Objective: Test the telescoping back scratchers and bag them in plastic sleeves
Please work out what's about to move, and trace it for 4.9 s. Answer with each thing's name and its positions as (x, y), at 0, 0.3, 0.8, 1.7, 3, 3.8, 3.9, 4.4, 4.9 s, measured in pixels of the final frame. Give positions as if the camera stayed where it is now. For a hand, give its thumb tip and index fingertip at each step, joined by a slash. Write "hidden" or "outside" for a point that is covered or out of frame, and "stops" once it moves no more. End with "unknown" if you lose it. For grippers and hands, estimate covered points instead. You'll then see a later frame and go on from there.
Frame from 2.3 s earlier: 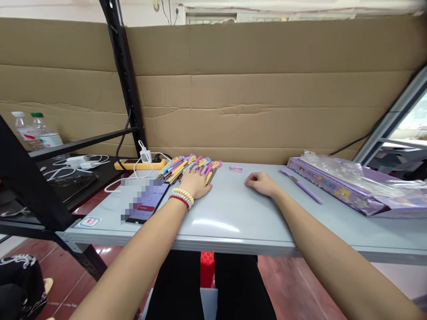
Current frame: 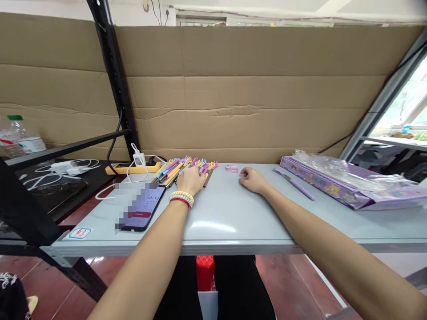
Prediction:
purple telescoping back scratcher: (294, 184) (294, 184) (294, 184) (295, 183) (238, 164) (252, 171) (254, 169) (247, 171) (254, 173)
purple handle grip: (304, 191) (304, 191) (304, 191) (303, 190) (230, 172) (238, 178) (239, 177) (233, 180) (239, 181)
left hand: (200, 172)/(199, 175) (203, 175)/(199, 176) (199, 175)/(195, 172) (196, 173)/(193, 173) (233, 176)/(222, 173) (246, 182)/(226, 188) (247, 182)/(227, 187) (244, 188)/(228, 185) (251, 184)/(231, 191)
right hand: (241, 180)/(240, 174) (232, 174)/(235, 162) (230, 173)/(233, 163) (256, 164)/(259, 162) (224, 156)/(232, 165) (237, 163)/(250, 166) (239, 162)/(251, 166) (232, 168)/(242, 169) (244, 166)/(255, 170)

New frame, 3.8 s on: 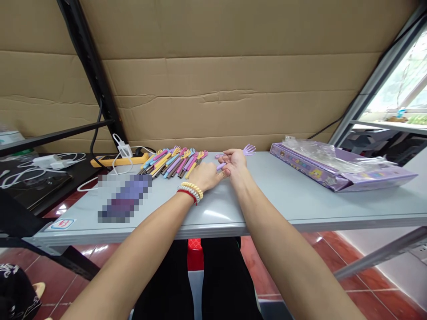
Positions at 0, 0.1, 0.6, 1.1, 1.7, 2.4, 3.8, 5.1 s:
purple telescoping back scratcher: (235, 158) (237, 157) (230, 159) (238, 160) (232, 155) (254, 160) (224, 148) (231, 153)
left hand: (230, 170)/(213, 177) (232, 170)/(213, 176) (229, 176)/(215, 174) (235, 171)/(217, 179) (214, 172)/(213, 170) (197, 160)/(196, 166) (208, 165)/(212, 165) (181, 153)/(183, 154)
right hand: (223, 152)/(236, 155) (225, 150)/(237, 154) (218, 157)/(228, 157) (229, 154)/(241, 158) (219, 155)/(230, 158) (258, 151)/(265, 159) (223, 142)/(222, 148) (280, 151)/(287, 151)

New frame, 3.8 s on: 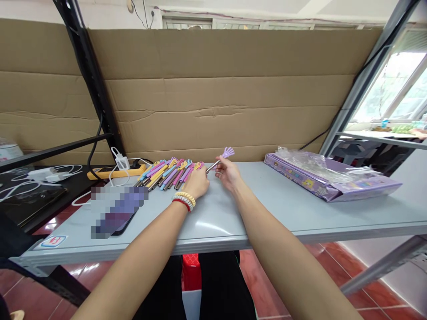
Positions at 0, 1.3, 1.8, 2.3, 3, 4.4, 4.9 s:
purple telescoping back scratcher: (219, 161) (226, 164) (221, 170) (221, 164) (225, 168) (196, 173) (225, 167)
left hand: (204, 177)/(208, 176) (178, 165)/(179, 166) (208, 172)/(205, 175) (160, 158)/(160, 165) (170, 161)/(169, 170) (105, 177)/(99, 187) (193, 165)/(190, 173)
right hand: (218, 155)/(218, 160) (273, 162)/(280, 162) (229, 163)/(238, 163) (289, 160)/(292, 160) (287, 164)/(288, 165) (278, 156)/(278, 160) (247, 158)/(248, 160)

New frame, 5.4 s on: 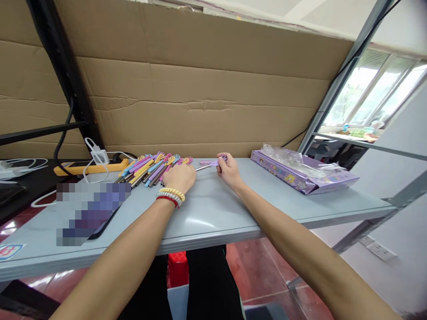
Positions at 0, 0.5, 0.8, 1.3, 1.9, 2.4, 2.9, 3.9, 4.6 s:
purple telescoping back scratcher: (209, 165) (214, 166) (212, 171) (189, 165) (186, 167) stops
purple box with plastic sleeves: (303, 170) (303, 170) (303, 170) (303, 170) (303, 170) (303, 170) (303, 170) (304, 169) (278, 169)
left hand: (188, 166)/(185, 175) (196, 176)/(200, 174) (201, 183)/(203, 182) (190, 179)/(188, 179) (200, 186)/(197, 187) (207, 186)/(195, 182) (204, 186)/(195, 181) (190, 183)/(183, 177) (189, 182)/(184, 176)
right hand: (216, 155)/(218, 157) (222, 156)/(228, 158) (213, 162)/(221, 163) (211, 171)/(215, 166) (222, 173)/(223, 173) (221, 175)/(221, 176) (220, 176)/(221, 177) (270, 171)/(279, 167) (244, 173)/(249, 171)

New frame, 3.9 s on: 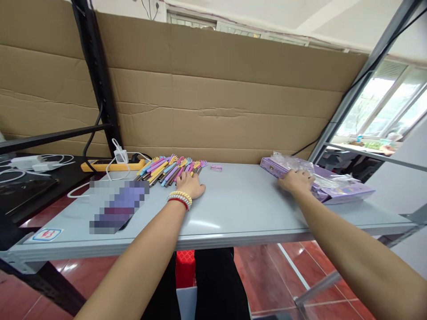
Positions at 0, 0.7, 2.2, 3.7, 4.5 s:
purple handle grip: hidden hidden hidden (197, 164) (208, 175)
purple box with plastic sleeves: (316, 180) (290, 177) (293, 182) stops
left hand: (202, 186)/(195, 180) (201, 185)/(196, 179) (177, 175)/(168, 175) (197, 181)/(192, 172) (197, 179)/(197, 176)
right hand: (281, 179)/(290, 176) (254, 180)/(260, 178) (238, 176)/(235, 176) (234, 180)/(232, 180) (233, 180)/(231, 181)

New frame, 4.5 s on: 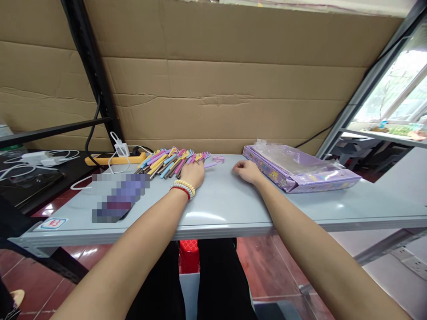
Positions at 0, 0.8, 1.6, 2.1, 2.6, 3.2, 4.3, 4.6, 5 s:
purple telescoping back scratcher: (204, 159) (207, 153) (244, 147) (243, 148) (241, 148) (236, 151) (235, 160) (240, 169) (240, 167)
purple handle grip: (209, 165) (203, 150) (201, 160) (201, 163) (202, 163) (203, 165) (213, 166) (221, 173) (224, 174)
left hand: (198, 169)/(198, 167) (197, 162)/(198, 159) (199, 163)/(197, 166) (198, 168)/(201, 163) (200, 168)/(202, 163) (203, 169)/(205, 165) (209, 170)/(209, 171) (216, 177)/(214, 180) (222, 178)/(214, 180)
right hand: (236, 170)/(233, 171) (228, 162)/(228, 165) (252, 135)/(240, 145) (251, 136)/(239, 146) (248, 136)/(238, 146) (244, 138)/(235, 147) (263, 145)/(252, 149) (263, 150)/(262, 157) (262, 152)/(262, 159)

